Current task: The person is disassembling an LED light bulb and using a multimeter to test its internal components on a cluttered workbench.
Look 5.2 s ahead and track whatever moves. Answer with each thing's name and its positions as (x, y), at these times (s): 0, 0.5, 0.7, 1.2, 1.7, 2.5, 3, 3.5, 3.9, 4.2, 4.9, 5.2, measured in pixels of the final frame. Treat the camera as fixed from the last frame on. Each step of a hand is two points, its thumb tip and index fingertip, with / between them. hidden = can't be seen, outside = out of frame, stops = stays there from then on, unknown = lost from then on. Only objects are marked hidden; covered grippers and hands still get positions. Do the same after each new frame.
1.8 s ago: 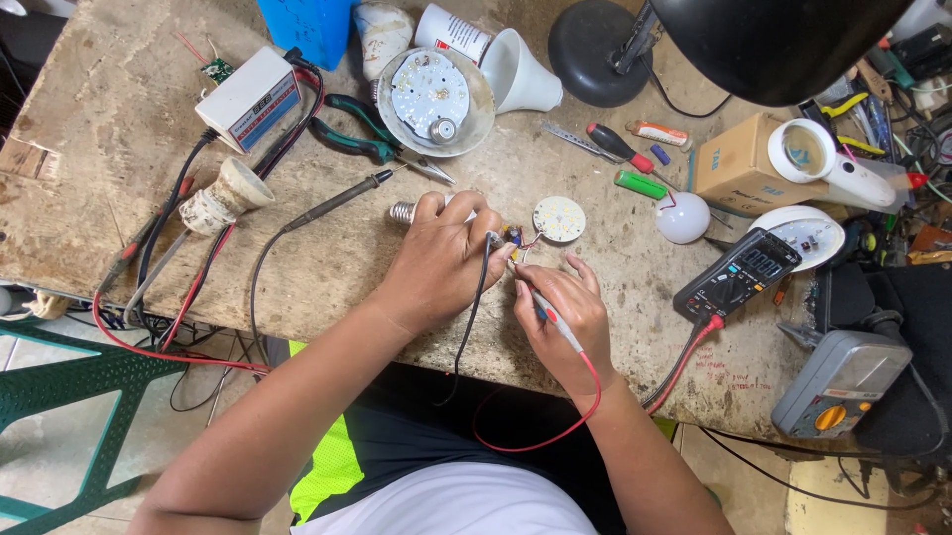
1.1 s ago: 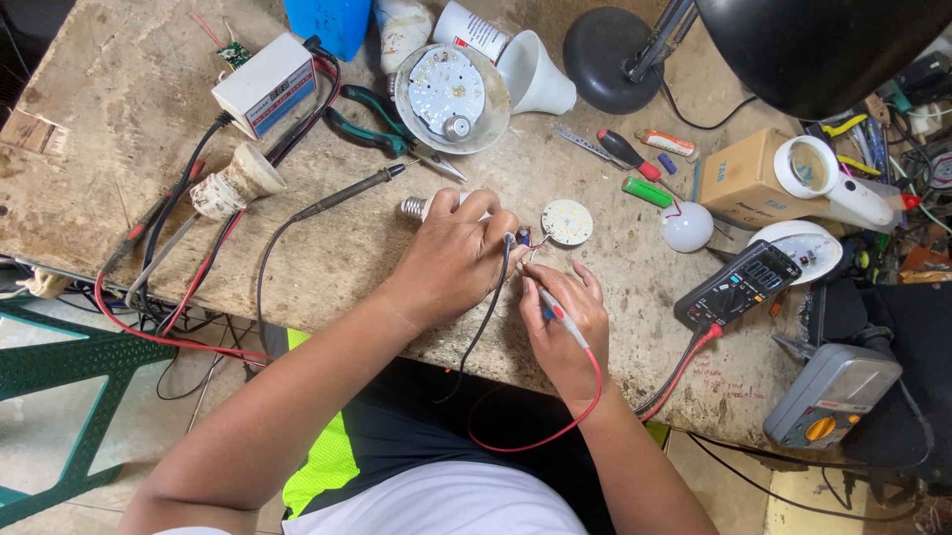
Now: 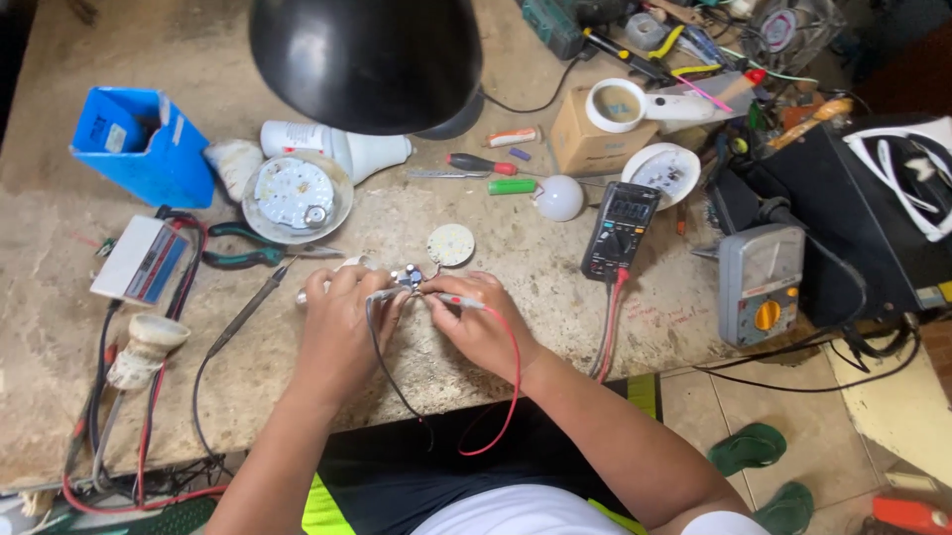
red multimeter probe: (458, 300) (459, 303) (460, 303) (460, 303) (454, 304) (443, 284) (444, 278) (454, 280) (457, 321) (456, 334) stops
black multimeter probe: (387, 294) (380, 293) (381, 288) (382, 289) (387, 281) (395, 257) (388, 263) (403, 281) stops
white vented bulb housing with screw base: (335, 278) (323, 285) (321, 284) (321, 286) (323, 288) (316, 294) (310, 293) stops
left hand: (406, 297)/(389, 293) (400, 299)/(383, 289) (400, 295)/(384, 285) (396, 297)/(383, 287) (406, 290)/(390, 279) (407, 273)/(393, 268) (397, 277)/(394, 258) (401, 288)/(401, 270) stops
right hand: (430, 299)/(418, 289) (427, 301)/(414, 291) (427, 300)/(415, 291) (426, 300)/(414, 291) (427, 302)/(417, 292) (416, 293)/(412, 286) (415, 294)/(417, 285) (417, 295)/(417, 285) (415, 313)/(415, 304) stops

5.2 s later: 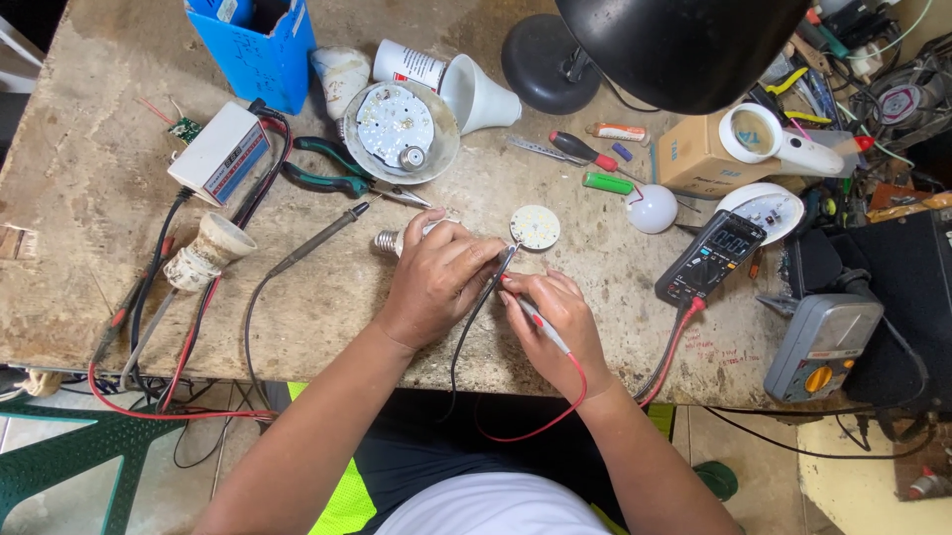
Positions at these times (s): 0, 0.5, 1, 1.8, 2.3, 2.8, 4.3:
red multimeter probe: (540, 322) (540, 318) (540, 319) (543, 320) (543, 321) (541, 320) (536, 285)

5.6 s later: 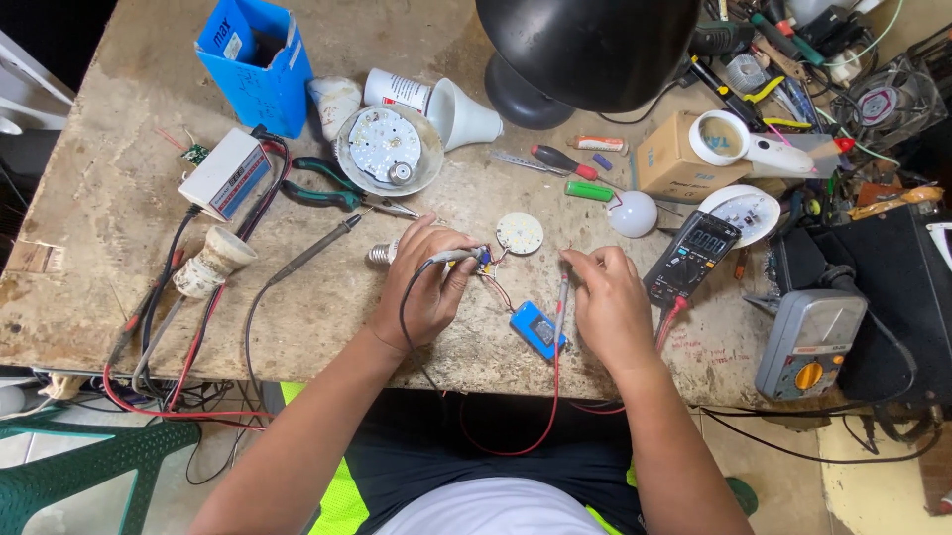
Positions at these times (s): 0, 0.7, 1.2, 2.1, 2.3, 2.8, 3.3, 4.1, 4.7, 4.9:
red multimeter probe: (562, 294) (586, 277) stops
black multimeter probe: (455, 256) (506, 265) (505, 271) (508, 277) (508, 273) (502, 281) (481, 311) stops
blue battery pack: (537, 328) (537, 328) (537, 328) (573, 334) (590, 321) stops
green cylindrical battery: (589, 190) (589, 190) (589, 190) (589, 190) (589, 190) (577, 193) (541, 248) (534, 251) stops
white vented bulb housing with screw base: (397, 253) (420, 241) (421, 238) (421, 236) (422, 238) (419, 238) (406, 240) stops
left hand: (475, 260)/(472, 248) (464, 268)/(465, 274) (472, 259)/(477, 260) (480, 279)/(476, 267) (483, 275)/(476, 265) (480, 270)/(473, 267) (468, 278)/(463, 283) stops
right hand: (583, 284)/(561, 266) (499, 294)/(495, 278) (489, 281)/(489, 281) (559, 279)/(553, 276) (583, 268)/(578, 254) (605, 201)/(603, 196) (501, 285)/(508, 285) (490, 284)/(494, 282) (484, 284)/(485, 280) (483, 284)/(484, 278)

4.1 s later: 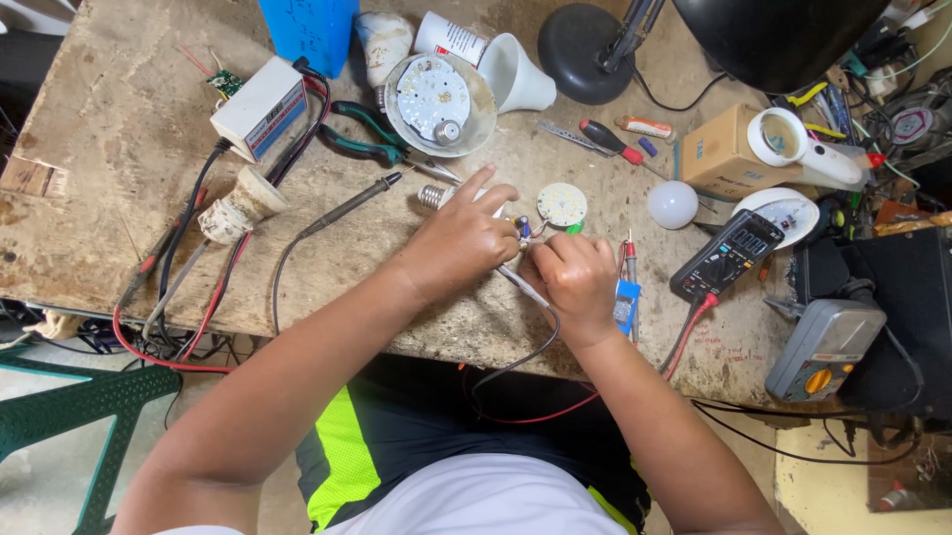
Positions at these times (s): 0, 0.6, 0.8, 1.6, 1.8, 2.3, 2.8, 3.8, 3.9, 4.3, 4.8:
red multimeter probe: (629, 263) (629, 263) (629, 263) (629, 263) (629, 263) (629, 263) (644, 260) (643, 295) (627, 288) (607, 280) (587, 272)
black multimeter probe: (524, 285) (523, 286) (523, 285) (519, 289) (485, 286) (391, 233) (494, 234) (518, 233) stops
white vented bulb housing with screw base: (458, 199) (453, 201) (453, 200) (456, 200) (448, 212) (523, 210) (523, 210) (481, 198) (479, 197) (473, 199) (467, 200)
left hand: (504, 247)/(505, 254) (505, 245)/(506, 252) (505, 246)/(507, 252) (507, 259)/(506, 260) (502, 249)/(479, 259) (421, 183)/(415, 189) (544, 235)/(537, 214) (540, 249)/(532, 235) stops
right hand: (529, 258)/(535, 257) (526, 258)/(528, 253) (526, 258)/(527, 251) (554, 271)/(555, 257) (605, 283)/(606, 270) (671, 290)/(674, 269) (659, 292)/(634, 274) (625, 294)/(616, 280) (607, 289)/(598, 277) (584, 274)/(574, 263) (572, 270)/(564, 256)

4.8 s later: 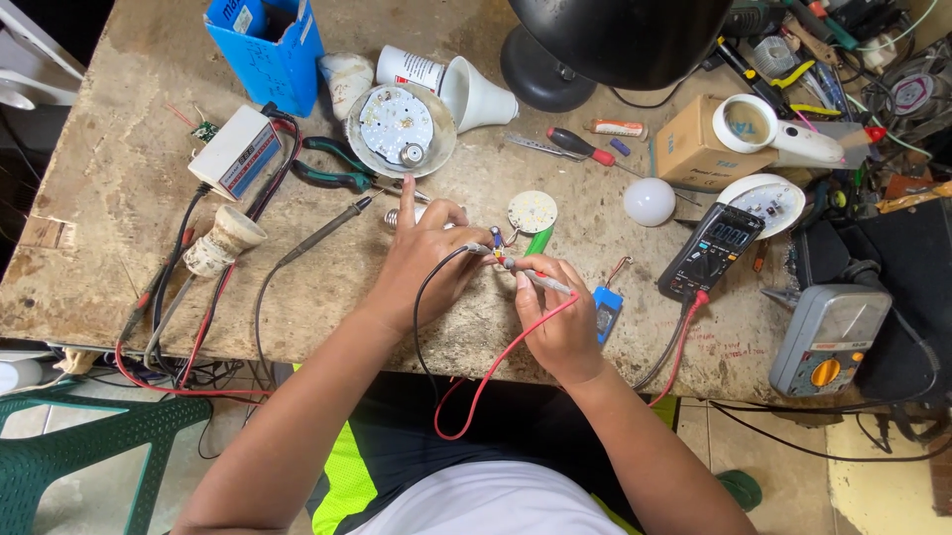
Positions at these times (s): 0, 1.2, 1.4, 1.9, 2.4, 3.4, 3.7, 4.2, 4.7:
red multimeter probe: (538, 276) (529, 277) (528, 277) (571, 314) (507, 258) (487, 259) stops
black multimeter probe: (478, 248) (473, 250) (474, 249) (465, 254) (290, 210) (365, 216) (363, 216) (361, 215) (370, 219)
white vented bulb housing with screw base: (418, 217) (430, 216) (429, 215) (430, 214) (426, 228) (438, 247) (436, 245) (434, 244) (441, 239)
small yellow circuit board: (495, 244) (492, 246) (492, 244) (491, 243) (474, 239) stops
left hand: (497, 258)/(488, 246) (491, 260)/(488, 249) (492, 258)/(489, 246) (497, 261)/(489, 248) (323, 190)/(325, 175) (385, 196)/(404, 177) (384, 197)/(404, 179) (383, 197)/(404, 180) (388, 196)/(400, 172)
right hand: (525, 276)/(517, 263) (523, 280)/(517, 268) (523, 279)/(516, 267) (561, 307)/(553, 292) (461, 289)/(486, 253) (442, 286)/(476, 262) (439, 291)/(471, 264) (433, 291)/(466, 261) (444, 293)/(473, 263)

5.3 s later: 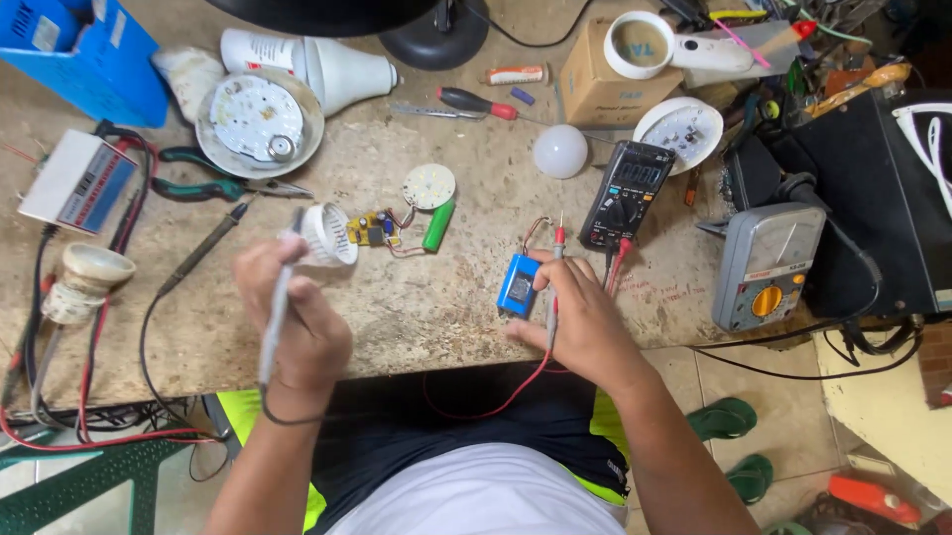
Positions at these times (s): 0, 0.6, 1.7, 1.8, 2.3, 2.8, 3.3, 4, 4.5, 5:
red multimeter probe: (555, 290) (598, 293) (585, 294) stops
black multimeter probe: (278, 309) (457, 357) (481, 291) stops
blue battery pack: (519, 285) (449, 292) (422, 290) stops
left hand: (299, 291)/(296, 238) (488, 327)/(483, 305) (509, 283)/(499, 282) stops
right hand: (508, 334)/(541, 292) (579, 287)/(570, 254) (551, 287)/(547, 285) stops

